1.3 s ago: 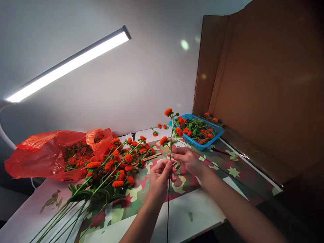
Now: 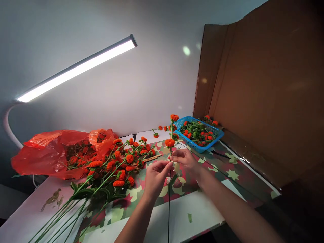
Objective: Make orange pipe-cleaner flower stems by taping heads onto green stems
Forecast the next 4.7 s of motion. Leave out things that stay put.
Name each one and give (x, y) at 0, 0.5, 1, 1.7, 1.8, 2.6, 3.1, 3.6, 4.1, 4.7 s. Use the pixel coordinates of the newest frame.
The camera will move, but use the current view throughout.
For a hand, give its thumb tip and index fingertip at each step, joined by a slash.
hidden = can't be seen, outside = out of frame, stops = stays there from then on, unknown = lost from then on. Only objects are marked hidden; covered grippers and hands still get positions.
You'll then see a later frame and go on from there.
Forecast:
left hand: (174, 163)/(173, 166) (169, 162)/(169, 165) (169, 160)/(169, 165) (171, 162)/(172, 167) (168, 162)/(169, 167) (169, 146)/(167, 135) (164, 142)/(168, 133) (162, 135)/(164, 133) (164, 136)/(163, 137) (164, 145)/(164, 146)
right hand: (169, 157)/(171, 159) (169, 160)/(165, 161) (166, 157)/(165, 159) (167, 159)/(169, 163) (168, 159)/(167, 161) (166, 163)/(169, 166) (166, 164)/(168, 167) (166, 167)/(168, 171) (166, 170)/(169, 172) (166, 166)/(168, 169)

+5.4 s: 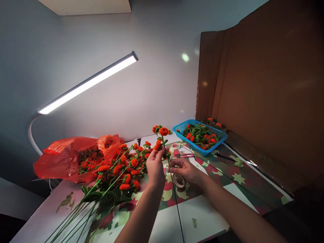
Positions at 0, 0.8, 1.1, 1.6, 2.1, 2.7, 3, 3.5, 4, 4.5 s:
green stem with orange flowers: (171, 174) (172, 175) (175, 176) (175, 175) (177, 176) stops
left hand: (164, 148)/(164, 147) (163, 148)/(161, 137) (162, 150)/(164, 148) (167, 154)/(163, 137) (164, 150)/(166, 145) (155, 144)/(158, 142) (166, 153)/(170, 143) (164, 155)/(164, 145) (153, 143)/(143, 129) (156, 141)/(154, 136)
right hand: (168, 169)/(172, 172) (169, 171)/(173, 174) (173, 171)/(174, 173) (173, 170)/(173, 171) (175, 170)/(174, 171) (175, 169)/(175, 171) (174, 170)/(174, 172) (174, 170)/(174, 172) (174, 173)/(174, 173) (175, 175)/(175, 174)

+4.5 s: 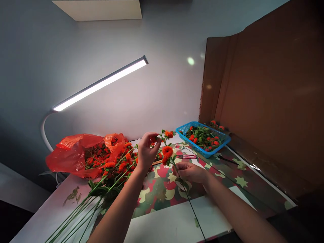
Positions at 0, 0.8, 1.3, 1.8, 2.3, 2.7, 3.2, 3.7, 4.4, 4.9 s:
green stem with orange flowers: (180, 178) (183, 173) (175, 174) (176, 173) (176, 176) (177, 174) (176, 172) (178, 172) (184, 170) (186, 162)
roll of green floral tape: (183, 185) (185, 178) (185, 178) (185, 180) (184, 181) (184, 181) (183, 183) (183, 176) (188, 167) (193, 163)
left hand: (160, 141)/(158, 136) (174, 161)/(172, 164) (180, 162)/(180, 167) (179, 166)/(181, 171) (178, 166)/(180, 172) (182, 170)/(180, 172) (178, 166)/(180, 170) (180, 169)/(181, 171) (165, 142)/(168, 141) (174, 135)/(173, 132)
right hand: (178, 174)/(178, 174) (182, 158)/(184, 160) (178, 160)/(179, 164) (178, 164)/(177, 165) (178, 165)/(178, 169) (176, 160)/(181, 166) (179, 159)/(176, 161) (179, 160)/(177, 162) (182, 153)/(182, 156) (186, 150)/(185, 152)

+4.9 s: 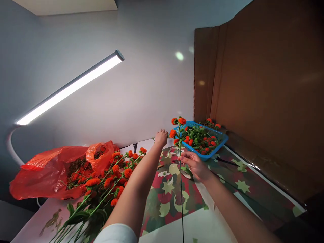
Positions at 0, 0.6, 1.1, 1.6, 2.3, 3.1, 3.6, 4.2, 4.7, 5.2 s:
green stem with orange flowers: (181, 171) (181, 170) (179, 184) (172, 190) (171, 192) (171, 191) (169, 191) stops
roll of green floral tape: (188, 172) (188, 173) (187, 179) hidden hidden hidden hidden hidden hidden hidden
orange pipe-cleaner flower head: hidden (164, 140) (172, 179) (154, 172) (156, 168) stops
left hand: (168, 138)/(167, 134) (169, 135)/(167, 136) (174, 179)/(174, 175) (161, 173)/(162, 172) (166, 176)/(163, 172) (171, 182)/(168, 173) (169, 182)/(167, 174) (171, 182)/(169, 178) stops
right hand: (179, 157)/(179, 159) (180, 157)/(180, 159) (176, 163)/(177, 165) (166, 173)/(170, 175) (166, 174)/(168, 178) stops

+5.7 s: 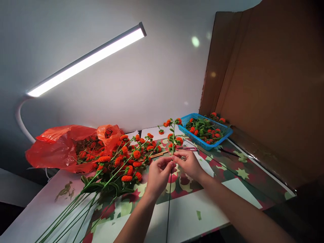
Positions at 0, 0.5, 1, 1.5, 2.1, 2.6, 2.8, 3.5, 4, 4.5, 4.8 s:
roll of green floral tape: hidden hidden (179, 173) (182, 173) (184, 177) (181, 184) (183, 179) (182, 182) (181, 178) stops
orange pipe-cleaner flower head: (171, 146) (173, 145) (179, 147) (180, 146) (175, 145) (171, 144) (173, 145) (182, 145) (172, 142) (169, 145) (164, 149)
left hand: (177, 162)/(176, 160) (176, 163)/(176, 163) (172, 159)/(173, 165) (171, 160)/(172, 165) (177, 161)/(177, 163) (172, 161)/(172, 166) (176, 160)/(176, 167) (172, 161)/(173, 166) (175, 161)/(175, 167) (174, 161)/(170, 157) (171, 159)/(167, 157)
right hand: (172, 157)/(171, 159) (172, 157)/(173, 159) (172, 158)/(171, 163) (175, 158)/(170, 159) (174, 156)/(177, 157) (174, 162)/(172, 164) (175, 160)/(174, 162) (174, 159)/(171, 162) (174, 157)/(174, 163) (173, 159)/(174, 164) (170, 163)/(172, 169)

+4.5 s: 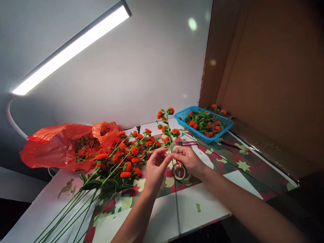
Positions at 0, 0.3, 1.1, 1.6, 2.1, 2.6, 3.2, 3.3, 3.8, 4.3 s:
roll of green floral tape: (180, 171) (178, 172) (176, 178) (176, 178) (181, 174) (180, 171) (181, 175) (182, 170) (182, 172) (179, 171)
orange pipe-cleaner flower head: (166, 140) (162, 144) (158, 148) (162, 144) (173, 139) (178, 138) (181, 139) (184, 137) (170, 135) (181, 134)
left hand: (172, 156)/(169, 151) (169, 154)/(165, 152) (166, 153)/(165, 154) (170, 156)/(168, 155) (171, 158)/(174, 164) (169, 158)/(174, 163) (172, 157)/(174, 164) (178, 161)/(175, 162) (175, 161)/(179, 166) (173, 160)/(175, 163)
right hand: (170, 154)/(172, 159) (167, 159)/(170, 164) (166, 160)/(170, 164) (169, 157)/(172, 161) (171, 153)/(171, 158) (172, 153)/(175, 155) (171, 154)/(172, 157) (172, 151)/(173, 154) (175, 152)/(174, 155) (176, 149)/(176, 153)

